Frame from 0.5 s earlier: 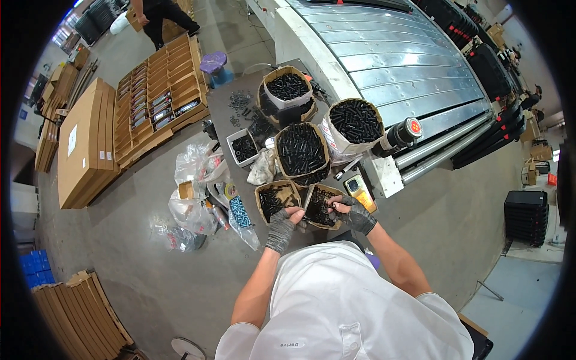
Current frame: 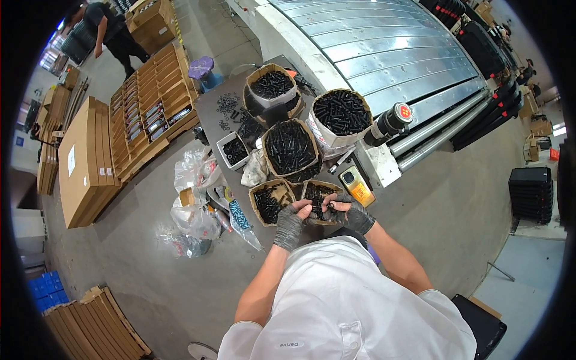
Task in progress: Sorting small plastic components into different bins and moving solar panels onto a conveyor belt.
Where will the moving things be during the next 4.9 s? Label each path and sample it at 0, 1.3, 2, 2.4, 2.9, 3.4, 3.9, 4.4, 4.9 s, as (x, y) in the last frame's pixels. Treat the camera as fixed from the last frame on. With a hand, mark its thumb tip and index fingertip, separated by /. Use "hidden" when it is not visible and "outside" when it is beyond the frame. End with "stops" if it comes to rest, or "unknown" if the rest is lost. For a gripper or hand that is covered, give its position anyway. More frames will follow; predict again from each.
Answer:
bunch of small black plastic pins: (313, 213) (317, 207) (316, 203) (315, 206) (312, 210) (294, 219) (305, 210) (306, 204) (294, 219)
left hand: (310, 208)/(310, 203) (313, 208)/(312, 203) (314, 204)/(316, 201) (318, 209)/(323, 203) (306, 209)/(306, 203) (289, 217)/(288, 210) (301, 209)/(300, 203) (300, 200)/(300, 195) (289, 214)/(289, 207)
right hand: (334, 203)/(326, 202) (330, 199)/(325, 197) (324, 201)/(321, 199) (320, 208)/(317, 202) (344, 206)/(330, 196) (322, 208)/(318, 204) (317, 209)/(313, 207) (320, 204)/(316, 198) (321, 215)/(320, 214)

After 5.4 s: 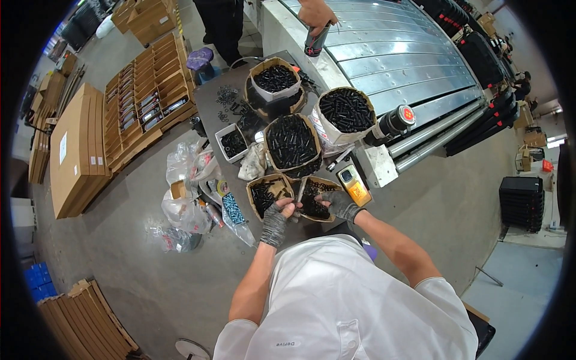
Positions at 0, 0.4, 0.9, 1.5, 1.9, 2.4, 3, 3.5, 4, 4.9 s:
bunch of small black plastic pins: (298, 211) (299, 214) (301, 212) (302, 213) (302, 212) (309, 210) (309, 206) (310, 198) (304, 183) (302, 132)
left hand: (292, 206)/(293, 200) (293, 210)/(293, 203) (295, 208)/(295, 202) (297, 207)/(298, 202) (298, 207)/(298, 202) (302, 202)/(302, 197) (302, 202)/(303, 196) (307, 203)/(305, 195) (304, 191)/(301, 181) (273, 207)/(274, 203)
right hand: (322, 203)/(318, 200) (324, 208)/(320, 206) (324, 208)/(323, 206) (322, 204)/(325, 201) (320, 205)/(321, 210) (315, 205)/(317, 207) (317, 208)/(319, 200) (318, 203)/(315, 195) (313, 183)/(310, 178) (307, 138)/(303, 132)

